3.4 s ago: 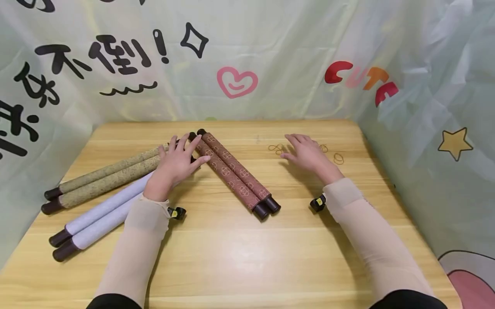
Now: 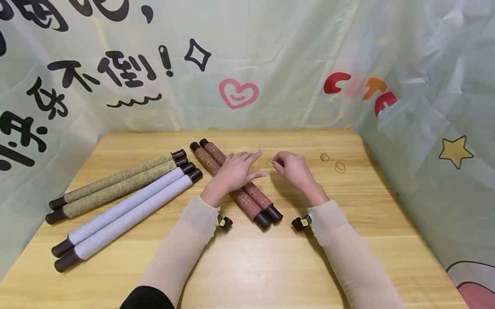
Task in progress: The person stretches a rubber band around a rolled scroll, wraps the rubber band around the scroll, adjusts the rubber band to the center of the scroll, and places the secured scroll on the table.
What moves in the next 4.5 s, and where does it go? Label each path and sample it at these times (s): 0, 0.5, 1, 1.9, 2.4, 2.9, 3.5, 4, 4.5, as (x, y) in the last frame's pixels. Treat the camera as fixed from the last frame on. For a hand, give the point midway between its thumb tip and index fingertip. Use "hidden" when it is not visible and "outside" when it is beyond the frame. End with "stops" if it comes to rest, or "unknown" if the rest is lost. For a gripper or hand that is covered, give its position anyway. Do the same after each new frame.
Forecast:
thin yellow rubber band: (272, 162) (266, 167) (265, 167) (263, 173) (266, 170) (268, 170) (267, 167) (269, 167) (266, 171)

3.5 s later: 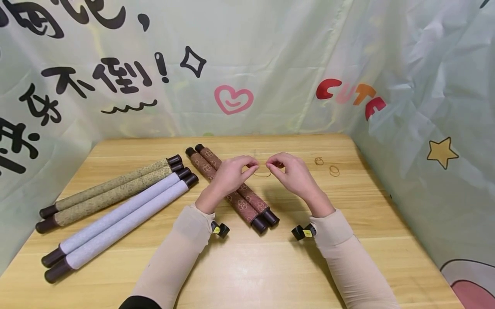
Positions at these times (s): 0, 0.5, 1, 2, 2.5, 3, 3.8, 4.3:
thin yellow rubber band: (263, 170) (265, 170) (262, 173) (270, 174) (275, 173) (282, 175) (289, 185) (285, 186)
left hand: (263, 167) (260, 166) (262, 169) (264, 172) (262, 179) (257, 191) (253, 207) (257, 208)
right hand: (271, 165) (273, 166) (267, 171) (278, 167) (282, 166) (282, 170) (291, 180) (289, 182)

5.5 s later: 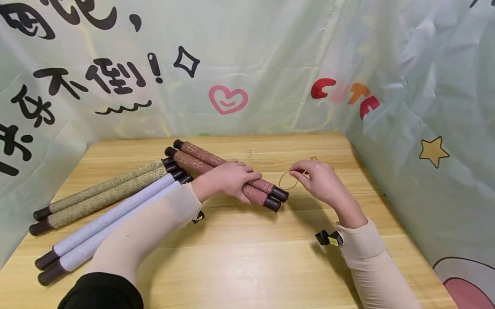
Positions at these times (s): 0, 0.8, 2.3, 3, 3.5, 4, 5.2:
reddish-brown patterned scroll: (224, 175) (199, 179) (206, 197) (221, 199) (224, 200) (219, 190) (212, 187)
thin yellow rubber band: (288, 180) (289, 177) (276, 182) (284, 185) (287, 192) (283, 193) (275, 181)
left hand: (260, 192) (245, 183) (253, 190) (266, 196) (269, 203) (266, 203) (258, 187)
right hand: (294, 174) (293, 173) (282, 174) (289, 169) (291, 175) (288, 166) (281, 164)

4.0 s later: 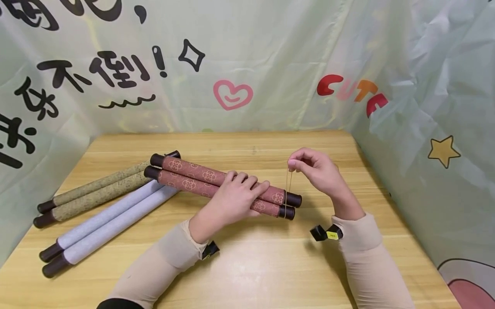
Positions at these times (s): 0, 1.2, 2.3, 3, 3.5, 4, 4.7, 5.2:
reddish-brown patterned scroll: (223, 186) (216, 183) (217, 186) (219, 177) (222, 173) (217, 167) (218, 161) (212, 162)
thin yellow rubber band: (288, 191) (280, 179) (282, 179) (288, 173) (287, 166) (279, 151) (279, 145) (272, 139)
left hand: (270, 201) (262, 185) (265, 186) (263, 177) (262, 172) (256, 161) (259, 153) (253, 151)
right hand: (294, 163) (287, 162) (288, 162) (297, 155) (300, 154) (296, 152) (292, 158) (286, 160)

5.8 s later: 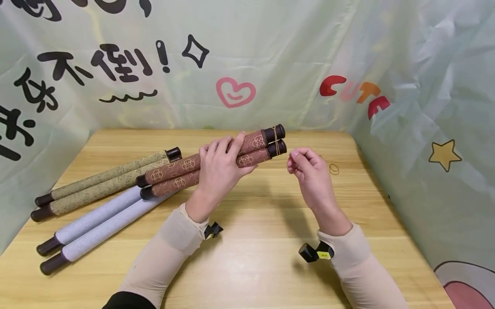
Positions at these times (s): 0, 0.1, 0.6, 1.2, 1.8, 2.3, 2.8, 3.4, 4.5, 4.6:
reddish-brown patterned scroll: (211, 164) (212, 165) (206, 179) (212, 191) (220, 196) (219, 196) (220, 196) (218, 195) (212, 183) (212, 183)
thin yellow rubber band: (276, 141) (277, 142) (274, 154) (277, 163) (281, 173) (278, 173) (274, 178) (268, 171) (263, 152) (262, 153)
left hand: (254, 153) (256, 155) (252, 165) (257, 176) (261, 185) (261, 183) (262, 186) (260, 181) (250, 163) (251, 163)
right hand: (296, 154) (298, 153) (294, 157) (287, 161) (288, 172) (286, 174) (281, 171) (269, 180) (266, 173) (261, 176)

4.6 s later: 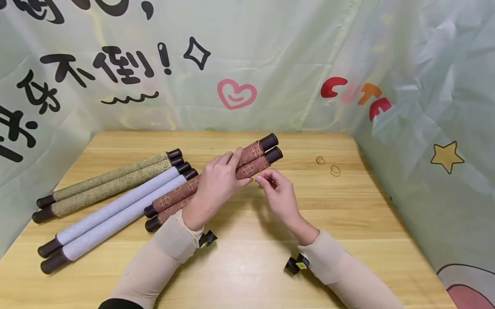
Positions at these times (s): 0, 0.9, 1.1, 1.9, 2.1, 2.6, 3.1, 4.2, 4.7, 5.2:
reddish-brown patterned scroll: (213, 185) (217, 191) (217, 193) (217, 191) (217, 191) (214, 195) (219, 199) (239, 195) (244, 190) (250, 188)
thin yellow rubber band: (263, 154) (274, 186) (273, 187) (275, 181) (274, 183) (273, 185) hidden (290, 191) (298, 186) (302, 183)
left hand: (252, 165) (266, 190) (265, 191) (261, 187) (260, 187) (260, 190) (262, 199) (262, 195) (247, 193) (229, 190)
right hand: (262, 178) (278, 175) (277, 179) (280, 181) (279, 183) (275, 187) (271, 196) (283, 191) (291, 188) (294, 186)

